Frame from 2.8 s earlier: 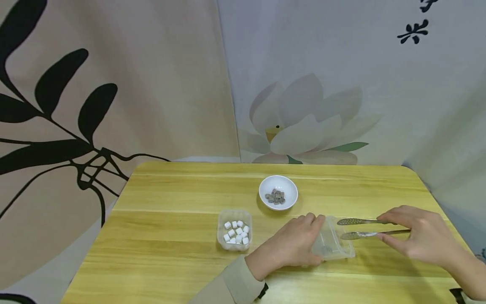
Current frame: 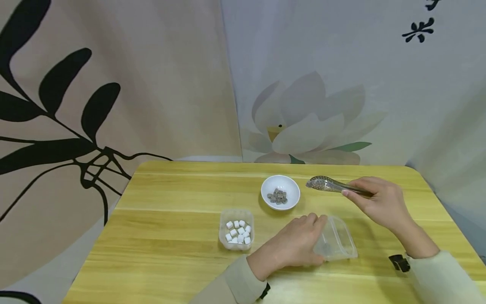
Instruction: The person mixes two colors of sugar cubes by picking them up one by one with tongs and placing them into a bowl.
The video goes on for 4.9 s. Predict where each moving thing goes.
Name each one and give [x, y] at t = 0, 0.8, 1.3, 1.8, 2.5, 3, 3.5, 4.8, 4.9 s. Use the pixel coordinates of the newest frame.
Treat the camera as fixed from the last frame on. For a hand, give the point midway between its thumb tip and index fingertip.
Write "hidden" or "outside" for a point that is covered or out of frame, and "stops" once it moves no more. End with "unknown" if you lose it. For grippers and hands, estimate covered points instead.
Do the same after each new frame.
metal tongs: [340, 187] [331, 189] [349, 198] [374, 215] [379, 232] [366, 234] [360, 236] stops
right hand: [340, 191] [330, 191] [348, 200] [373, 218] [377, 235] [359, 236] [355, 238] [352, 236] [350, 234]

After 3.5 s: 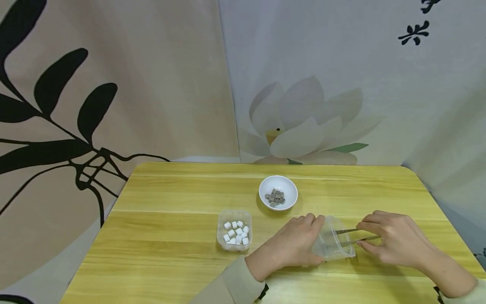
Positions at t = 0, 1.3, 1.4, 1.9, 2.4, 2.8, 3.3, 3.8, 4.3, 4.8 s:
metal tongs: [357, 236] [355, 235] [356, 233] [352, 236] [363, 230] [373, 224] [359, 202] [323, 184] [332, 188] [364, 200]
brown sugar cube: hidden hidden hidden hidden hidden [339, 224] [328, 199] [295, 184] [286, 198] [286, 198]
right hand: [353, 237] [349, 235] [347, 234] [346, 237] [357, 233] [372, 228] [356, 205] [323, 187] [330, 190] [362, 202]

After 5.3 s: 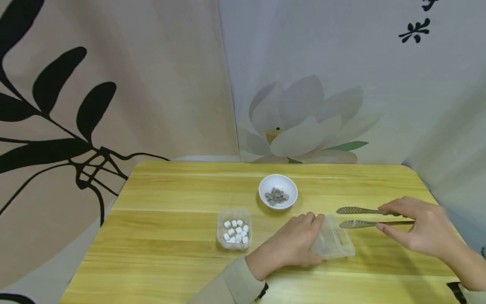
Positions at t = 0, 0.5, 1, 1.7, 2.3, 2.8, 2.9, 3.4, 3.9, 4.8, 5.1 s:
metal tongs: [375, 218] [363, 233] [353, 239] [367, 231] [375, 219] [360, 200] [351, 195] [313, 185] [313, 192] [327, 191] [331, 190]
brown sugar cube: hidden hidden hidden [337, 234] [341, 219] [326, 197] [318, 193] [287, 187] [287, 195] hidden hidden
left hand: [317, 240] [317, 241] [317, 240] [317, 241] [317, 241] [316, 242] [316, 242] [312, 238] [309, 239] [307, 241] [305, 243]
right hand: [371, 220] [357, 234] [349, 242] [360, 233] [377, 223] [361, 203] [351, 199] [313, 186] [312, 192] [325, 192] [329, 191]

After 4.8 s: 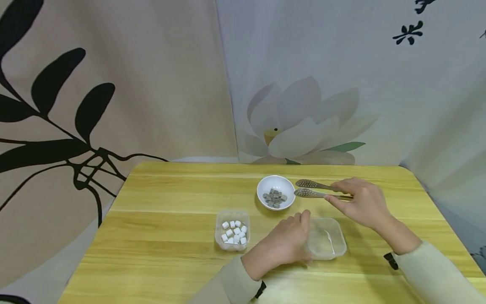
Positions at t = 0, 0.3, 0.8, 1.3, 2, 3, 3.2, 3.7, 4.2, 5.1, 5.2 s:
metal tongs: [325, 191] [329, 190] [327, 194] [317, 200] [307, 208] [305, 213] [302, 212] [298, 216] [293, 220] stops
clear plastic container of white sugar cubes: [232, 231] [232, 231] [232, 231] [232, 231] [232, 231] [244, 226] [244, 226] [247, 226] stops
left hand: [305, 241] [303, 242] [291, 240] [257, 229] [224, 222] [230, 226] [233, 225] [238, 225] stops
right hand: [322, 192] [327, 191] [326, 195] [316, 200] [303, 208] [299, 212] [297, 212] [292, 215] [288, 220] stops

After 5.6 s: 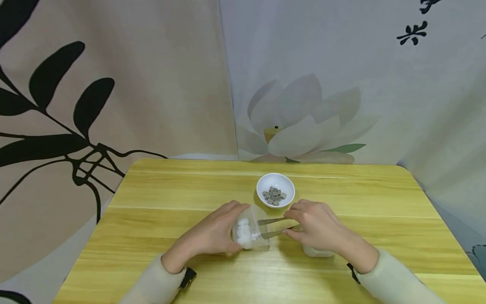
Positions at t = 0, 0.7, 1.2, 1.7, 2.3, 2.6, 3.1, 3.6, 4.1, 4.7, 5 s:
metal tongs: [286, 225] [278, 230] [290, 223] [299, 193] [305, 192] [300, 202] [286, 222] [274, 225] [269, 223] stops
white sugar cube: hidden [255, 235] [261, 226] [273, 193] stops
right hand: [280, 225] [277, 228] [287, 223] [301, 197] [306, 195] [300, 203] [282, 222] [273, 225] [268, 223] stops

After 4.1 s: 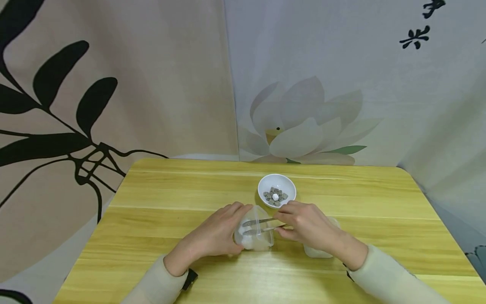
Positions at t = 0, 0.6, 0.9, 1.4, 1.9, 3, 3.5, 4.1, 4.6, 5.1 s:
metal tongs: [272, 224] [271, 224] [270, 224] [268, 225] [268, 225] [291, 211] [305, 190] [304, 197] [288, 216] [271, 223]
white sugar cube: hidden hidden hidden hidden hidden [260, 212] [280, 188] [281, 195] [281, 201] [281, 201]
right hand: [271, 225] [270, 224] [269, 224] [268, 224] [269, 225] [293, 212] [306, 192] [305, 201] [286, 217] [270, 224]

